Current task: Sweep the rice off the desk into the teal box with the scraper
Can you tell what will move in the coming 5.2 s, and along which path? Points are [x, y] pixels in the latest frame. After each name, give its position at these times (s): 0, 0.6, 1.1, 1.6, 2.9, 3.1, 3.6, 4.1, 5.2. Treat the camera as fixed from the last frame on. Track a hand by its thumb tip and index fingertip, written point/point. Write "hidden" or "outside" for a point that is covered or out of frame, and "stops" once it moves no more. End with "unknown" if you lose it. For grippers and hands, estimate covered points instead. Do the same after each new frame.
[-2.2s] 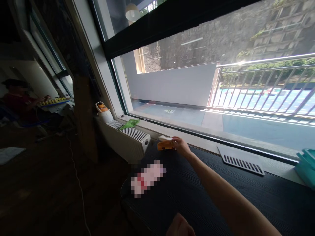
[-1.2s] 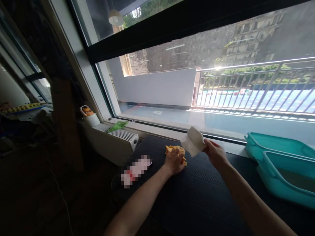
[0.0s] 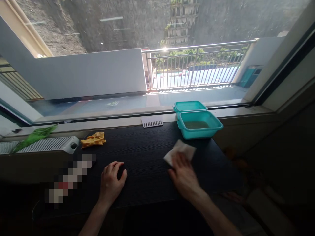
white paper tissue: [179, 153] [176, 187] [174, 158] [175, 138] [123, 147] [122, 127] [121, 128] [113, 156] [87, 184]
left hand: [124, 169]/[123, 163] [124, 172]/[122, 163] [123, 172]/[121, 164] [125, 172]/[123, 163] [123, 172]/[124, 164] [123, 172]/[124, 165] [120, 172]/[122, 167] [75, 214]/[78, 210] outside
right hand: [172, 172]/[171, 159] [171, 214]/[167, 190] [170, 171]/[171, 157] [161, 155]/[163, 145] [121, 157]/[119, 150] [118, 143]/[117, 138] [116, 140]/[116, 135] [110, 169]/[106, 160] [67, 217]/[75, 193]

